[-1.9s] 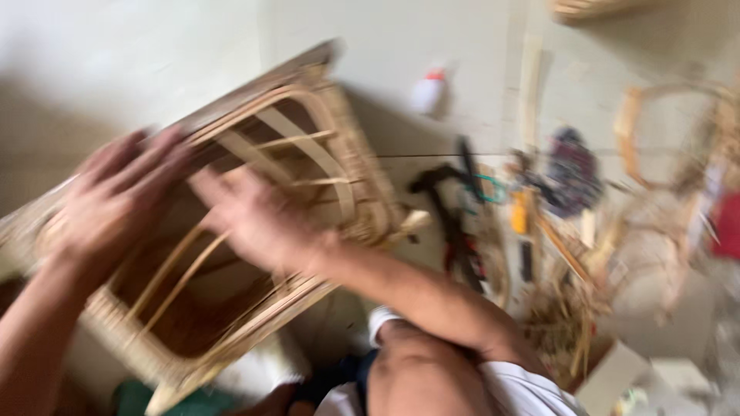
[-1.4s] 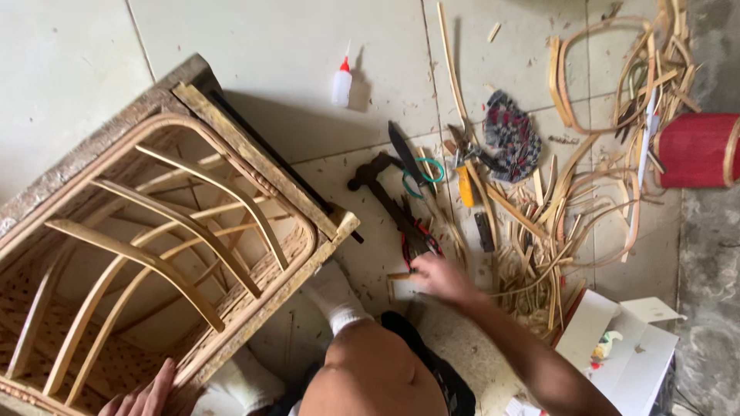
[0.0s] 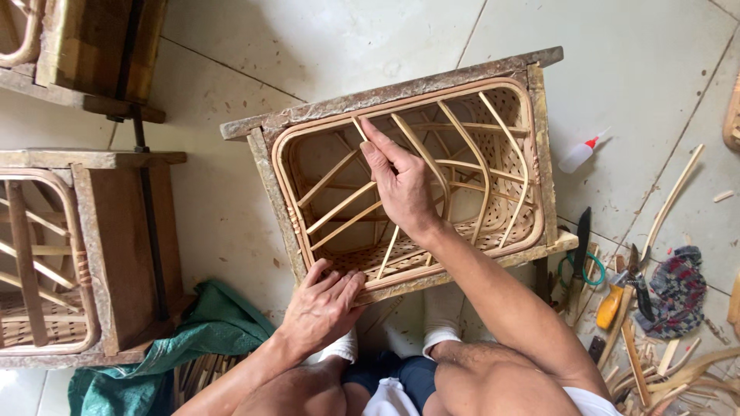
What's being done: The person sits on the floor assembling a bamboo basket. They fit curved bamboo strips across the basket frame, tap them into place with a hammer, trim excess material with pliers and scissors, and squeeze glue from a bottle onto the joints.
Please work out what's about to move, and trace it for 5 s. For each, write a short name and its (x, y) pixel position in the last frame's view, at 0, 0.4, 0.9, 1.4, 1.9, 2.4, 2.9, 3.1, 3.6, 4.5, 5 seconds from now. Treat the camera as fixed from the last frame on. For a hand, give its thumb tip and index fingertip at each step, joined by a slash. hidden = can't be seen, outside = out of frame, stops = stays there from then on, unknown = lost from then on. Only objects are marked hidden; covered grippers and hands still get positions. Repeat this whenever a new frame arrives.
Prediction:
woven basket in wooden frame: (405, 185) (407, 185) (403, 187) (381, 193) (342, 178) (363, 177) (396, 183) (413, 181) (412, 182) (405, 187) (382, 182)
curved bamboo strip: (392, 240) (391, 237) (382, 240) (391, 192) stops
wide curved bamboo strip: hidden hidden hidden hidden hidden hidden (501, 284) (383, 247) (364, 248) (358, 253) (361, 198)
ball-peen hammer: (541, 286) (541, 286) (541, 286) (541, 286) (544, 295) (560, 302) stops
left hand: (359, 308)/(359, 275) (327, 184)/(348, 151) (310, 149)/(339, 119) (278, 153)/(286, 119) (294, 323)/(294, 285) (326, 316)/(322, 283) (352, 308)/(342, 275) (354, 303)/(344, 274) (357, 309)/(346, 279) (283, 144)/(308, 123) (342, 314)/(350, 287)
right hand: (367, 151)/(366, 122) (362, 153)/(360, 123) (342, 147)/(336, 119) (595, 243)/(586, 226) (529, 334)/(533, 339) (603, 240)/(603, 241) (560, 190)/(565, 169) (346, 135)/(340, 103) (330, 145)/(330, 116) (303, 150)/(306, 124) (638, 205)/(642, 205)

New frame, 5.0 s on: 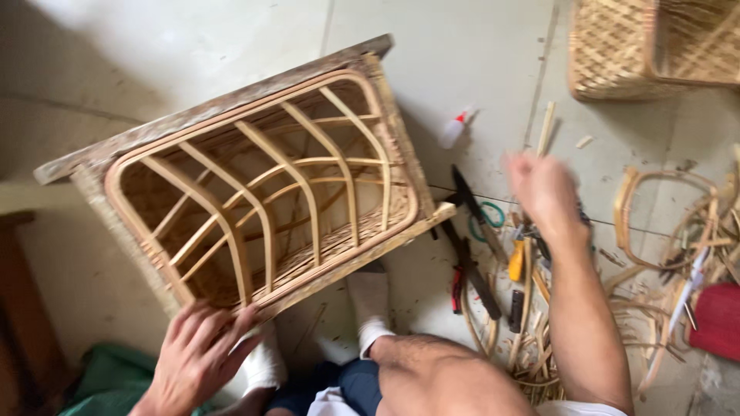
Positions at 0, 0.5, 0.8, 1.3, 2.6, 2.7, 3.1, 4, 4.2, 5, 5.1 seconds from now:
woven basket in wooden frame: (264, 191) (263, 186) (275, 186) (287, 178) (269, 193) (266, 193) (274, 196) (303, 177) (300, 175) (282, 196) (285, 200)
ball-peen hammer: (468, 268) (466, 234) (502, 252) (335, 288) (438, 259) (427, 259) (432, 255) (171, 294) (143, 245) (248, 74) (267, 70)
left hand: (253, 332)/(249, 302) (246, 328)/(260, 298) (260, 318)/(248, 296) (262, 310)/(248, 285) (236, 328)/(209, 295) (209, 312)/(156, 272) (197, 307)/(172, 273) (123, 302)/(179, 275) (128, 298)/(178, 271) (214, 284)/(142, 248) (213, 286)/(144, 248)
right hand: (497, 162)/(502, 161) (457, 234)/(464, 222) (489, 251)/(482, 241) (354, 292)/(337, 263) (434, 277)/(427, 251) (440, 277)/(433, 251) (443, 272)/(434, 241) (218, 300)/(200, 261) (194, 255)/(176, 217) (293, 103)/(288, 74) (303, 99)/(295, 69)

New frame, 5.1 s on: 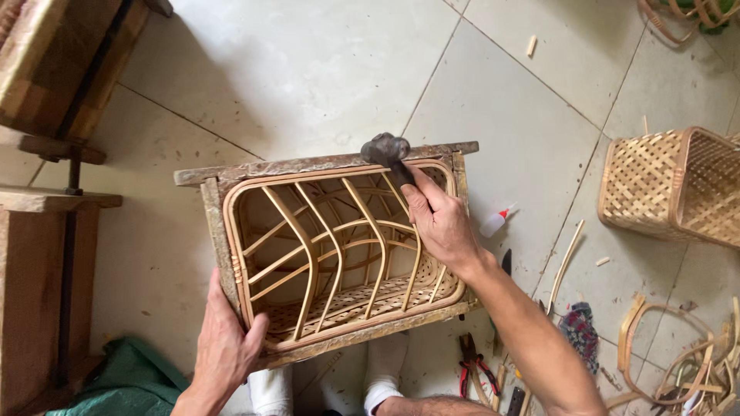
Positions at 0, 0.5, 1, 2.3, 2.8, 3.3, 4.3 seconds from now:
woven basket in wooden frame: (345, 254) (340, 253) (329, 251) (330, 204) (331, 177) (347, 181) (345, 179)
ball-peen hammer: (399, 170) (354, 176) (433, 168) (494, 286) (479, 191) (482, 282) (463, 279)
left hand: (260, 317)/(213, 266) (255, 315)/(209, 264) (246, 320)/(200, 272) (217, 227)/(205, 164) (283, 252)/(225, 210) (278, 210)/(252, 160) (282, 281)/(266, 244)
right hand: (402, 186)/(399, 159) (374, 194)/(363, 166) (442, 191)/(439, 165) (480, 294)/(484, 280) (468, 164)/(470, 170) (471, 289)/(466, 280) (464, 293)/(470, 273)

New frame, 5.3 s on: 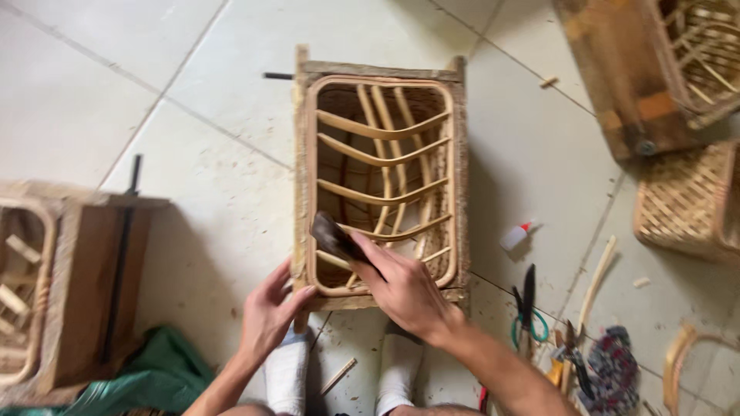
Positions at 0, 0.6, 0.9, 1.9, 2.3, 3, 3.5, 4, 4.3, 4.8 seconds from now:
woven basket in wooden frame: (382, 185) (366, 185) (367, 190) (330, 192) (328, 193) (381, 192) (388, 191) (392, 189) (390, 188) (384, 191)
ball-peen hammer: (345, 246) (522, 282) (485, 136) (436, 360) stops
red-handled pliers: (483, 399) (483, 399) (483, 399) (483, 399) (489, 396) (481, 286) (359, 224) (356, 226) (362, 222) (347, 219)
left hand: (310, 291)/(295, 253) (333, 319)/(334, 285) (330, 319)/(330, 289) (259, 236)/(254, 228) (263, 250)/(262, 230) (301, 245)/(296, 211) (314, 247)/(299, 205) (316, 245)/(300, 210) (317, 247)/(296, 215) (301, 285)/(290, 260)
right hand: (365, 266)/(364, 230) (505, 298)/(495, 293) (478, 154)/(471, 158) (475, 374)/(485, 363) (475, 415)/(509, 390) (487, 323)/(477, 302) (392, 243)/(392, 239) (395, 243)/(397, 241) (392, 241)/(402, 239) (359, 239)/(399, 251)

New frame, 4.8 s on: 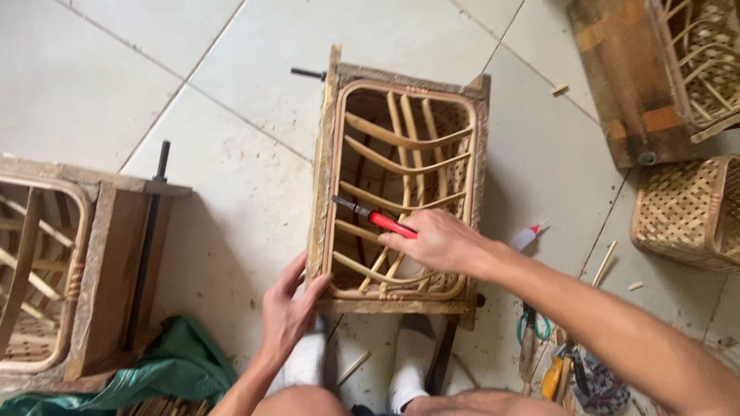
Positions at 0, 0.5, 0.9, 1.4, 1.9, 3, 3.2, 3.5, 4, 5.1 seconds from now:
woven basket in wooden frame: (402, 191) (398, 189) (385, 191) (381, 190) (382, 190) (382, 191) (383, 190) (388, 184) stops
red-handled pliers: (376, 217) (477, 307) (519, 331) (528, 314) (482, 280) (524, 271) (503, 298) (424, 303) (312, 261) (348, 282)
left hand: (322, 279)/(309, 255) (328, 317)/(335, 294) (325, 328)/(354, 303) (339, 326)/(341, 294) (323, 303)/(320, 288) (276, 286)/(268, 261) (289, 287)/(277, 261) (293, 277)/(286, 260) (308, 282)/(290, 250) (326, 292)/(326, 291)
right hand: (387, 237)/(423, 249) (474, 343)/(475, 335) (489, 367)/(508, 362) (501, 356)/(498, 350) (499, 316)/(464, 278) (561, 320)/(533, 277) (536, 347)/(507, 311) (466, 339)/(436, 302) (387, 269)/(386, 261) (421, 300)/(405, 259)

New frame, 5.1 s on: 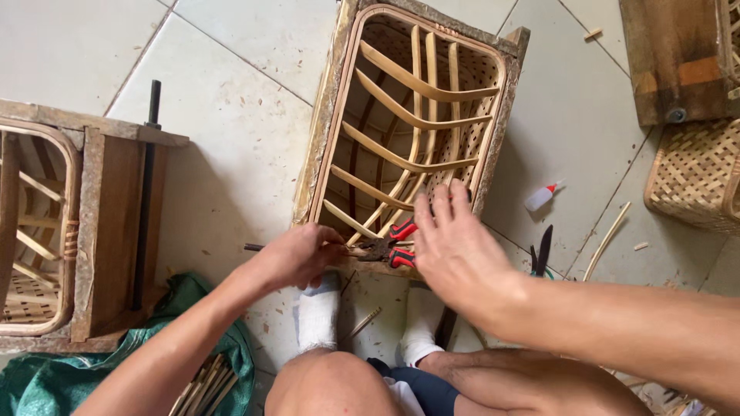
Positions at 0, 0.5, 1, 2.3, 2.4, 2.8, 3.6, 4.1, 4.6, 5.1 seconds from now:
woven basket in wooden frame: (410, 139) (410, 139) (410, 139) (410, 140) (408, 135) (406, 144) (400, 147) (377, 147) (406, 146) (389, 146)
red-handled pliers: (391, 245) (380, 236) (382, 241) (360, 239) (374, 235) (525, 265) (467, 253) (428, 230) hidden hidden
glue bottle with red cap: (540, 198) (540, 198) (540, 198) (540, 198) (540, 198) (540, 198) (540, 198) (536, 247) (534, 230) (509, 106)
left hand: (340, 251)/(338, 249) (346, 244)/(349, 251) (342, 243)/(348, 244) (325, 243)/(300, 203) (320, 245)/(295, 207) (323, 277)/(334, 240) (326, 270)/(327, 237) (313, 278)/(312, 243) (293, 223)/(272, 193) (327, 69)/(304, 50)
right hand: (445, 261)/(427, 218) (413, 242)/(426, 220) (429, 255)/(433, 230) (402, 246)/(406, 227) (427, 246)/(413, 221) (534, 301)/(527, 269) (466, 265)/(471, 272) (494, 271)/(493, 245) (515, 232)/(524, 221) (509, 126)/(502, 109)

